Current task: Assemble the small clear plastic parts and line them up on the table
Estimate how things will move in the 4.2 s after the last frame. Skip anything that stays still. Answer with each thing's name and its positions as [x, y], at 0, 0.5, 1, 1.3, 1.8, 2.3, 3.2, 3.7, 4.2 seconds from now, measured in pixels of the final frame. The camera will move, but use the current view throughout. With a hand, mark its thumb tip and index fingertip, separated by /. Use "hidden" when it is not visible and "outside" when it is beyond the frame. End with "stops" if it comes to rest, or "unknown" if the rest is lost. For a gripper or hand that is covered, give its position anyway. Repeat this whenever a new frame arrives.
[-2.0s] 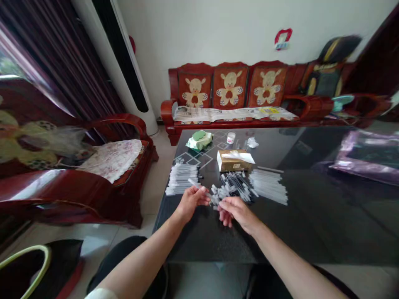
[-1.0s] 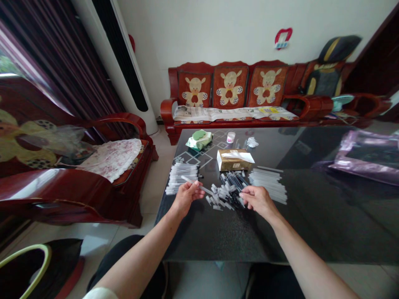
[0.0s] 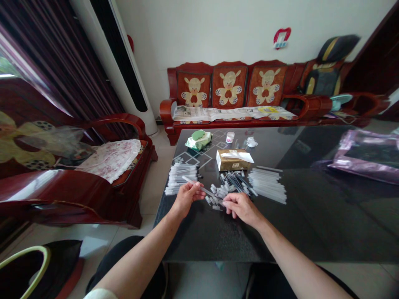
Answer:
translucent pen barrel: [198, 186] [194, 183] [210, 196] [216, 198] [224, 207] stops
thin pen refill: [220, 199] [245, 188] hidden hidden hidden hidden hidden hidden hidden
left hand: [201, 183]/[202, 187] [197, 181]/[198, 184] [213, 195]/[216, 197] [208, 190]/[211, 185] [216, 200]/[219, 202] [213, 196]/[208, 206] [214, 200]/[212, 207] [216, 203]/[217, 202] [216, 205]/[214, 209]
right hand: [224, 203]/[225, 209] [250, 190]/[252, 197] [222, 199]/[221, 205] [221, 207]/[224, 214] [219, 203]/[217, 216] [218, 204]/[219, 216] [220, 206]/[220, 217] [220, 206]/[224, 215] [220, 208]/[221, 219]

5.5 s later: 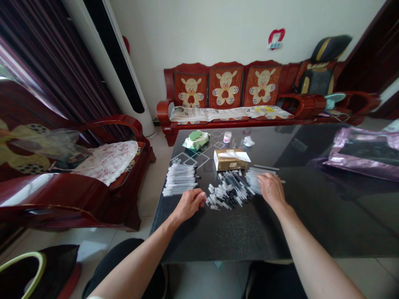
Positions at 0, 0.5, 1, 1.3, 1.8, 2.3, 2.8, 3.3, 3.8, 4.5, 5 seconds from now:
left hand: [205, 193]/[205, 203] [205, 193]/[205, 203] [211, 197]/[209, 208] [211, 197]/[209, 209] [204, 197]/[208, 199] [202, 197]/[205, 199] [203, 200]/[206, 201] [203, 200]/[205, 202] [206, 205]/[211, 202] [184, 191]/[186, 189] [190, 199]/[191, 198]
right hand: [260, 180]/[256, 179] [257, 177]/[252, 175] [214, 204]/[213, 209] [215, 204]/[214, 211] [227, 195]/[228, 203] [233, 187]/[229, 183] [231, 189]/[229, 185] [229, 188]/[230, 188] [226, 186]/[224, 183] [227, 184]/[225, 187] [228, 185]/[226, 189]

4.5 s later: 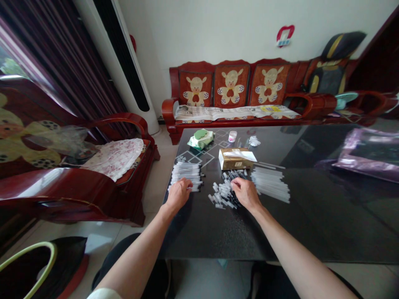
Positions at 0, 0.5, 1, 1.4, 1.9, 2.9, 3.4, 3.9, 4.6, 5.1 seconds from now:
translucent pen barrel: hidden [186, 195] [194, 197] [202, 196] [201, 187] [202, 187] [202, 186] [202, 186] [203, 187] [198, 184]
left hand: [190, 189]/[192, 187] [195, 197]/[196, 196] [205, 196]/[205, 197] [214, 200]/[215, 200] [206, 184]/[208, 188] [206, 185]/[209, 189] [207, 185]/[209, 189] [207, 185]/[209, 189] [208, 185]/[209, 189] [201, 180]/[202, 185]
right hand: [233, 183]/[231, 186] [234, 184]/[232, 188] [221, 198]/[224, 207] [217, 196]/[218, 208] [219, 194]/[218, 203] [221, 197]/[217, 208] [219, 199]/[219, 207] [219, 198]/[220, 204] [220, 197]/[219, 204] [232, 191]/[234, 196]

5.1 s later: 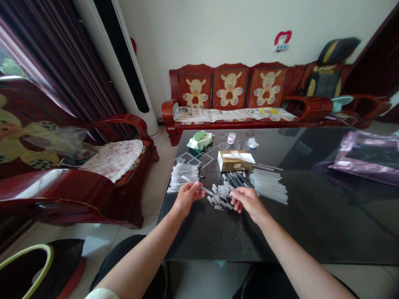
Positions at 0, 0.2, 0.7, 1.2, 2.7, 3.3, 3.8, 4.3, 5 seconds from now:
translucent pen barrel: [197, 185] [198, 186] [200, 188] [189, 181] [214, 196] [223, 204] stops
thin pen refill: [227, 195] [240, 188] [227, 194] [229, 202] hidden hidden hidden hidden hidden
left hand: [200, 182]/[201, 186] [202, 184]/[203, 188] [206, 186]/[207, 190] [193, 175]/[193, 178] [209, 188]/[211, 184] [216, 197]/[215, 201] [215, 194]/[210, 208] [218, 200]/[213, 208] [218, 204]/[219, 207]
right hand: [231, 193]/[232, 197] [245, 188]/[245, 191] [229, 194]/[230, 198] [232, 204]/[234, 210] [223, 207]/[222, 214] [221, 204]/[220, 215] [222, 205]/[226, 214] [222, 206]/[222, 218] [224, 206]/[224, 217]

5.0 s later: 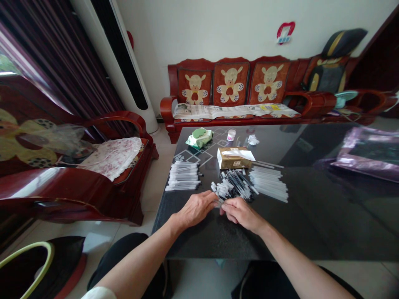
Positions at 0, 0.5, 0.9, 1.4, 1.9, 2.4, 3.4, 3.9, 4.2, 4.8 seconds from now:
translucent pen barrel: [223, 203] [222, 202] [223, 206] [222, 205] [225, 206] [268, 184] [269, 173] hidden hidden hidden
left hand: [217, 203]/[217, 205] [217, 196]/[209, 211] [219, 203]/[217, 209] [217, 199]/[213, 212] [220, 206]/[214, 213] [212, 189]/[210, 201] [214, 199]/[214, 197] [213, 200]/[223, 198] [211, 195]/[221, 190] [191, 193]/[193, 193]
right hand: [222, 205]/[223, 216] [223, 208]/[223, 210] [222, 206]/[222, 217] [222, 207]/[225, 214] [222, 209]/[229, 220] [257, 183]/[254, 182] [261, 177]/[256, 172] [241, 186]/[235, 182] [229, 193]/[222, 190] [226, 194]/[220, 190]

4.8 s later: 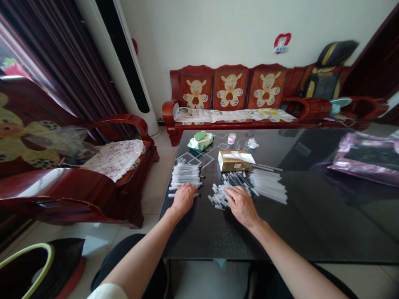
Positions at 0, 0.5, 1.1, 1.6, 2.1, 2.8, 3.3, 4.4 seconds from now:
translucent pen barrel: [184, 195] [202, 197] [202, 186] [203, 187] [200, 184] [202, 186] [192, 179] [202, 186]
thin pen refill: hidden hidden hidden hidden [222, 199] [225, 195] [228, 190] [236, 193]
left hand: [193, 195]/[195, 194] [214, 201]/[217, 204] [206, 184]/[209, 189] [206, 183]/[208, 188] [204, 181]/[205, 186] [206, 183]/[208, 188] [195, 175]/[197, 178] [207, 184]/[208, 188]
right hand: [228, 195]/[221, 191] [217, 199]/[216, 211] [218, 197]/[213, 208] [217, 200]/[216, 209] [226, 195]/[224, 201] [227, 195]/[226, 201] [233, 191]/[231, 195] [239, 196]/[240, 200]

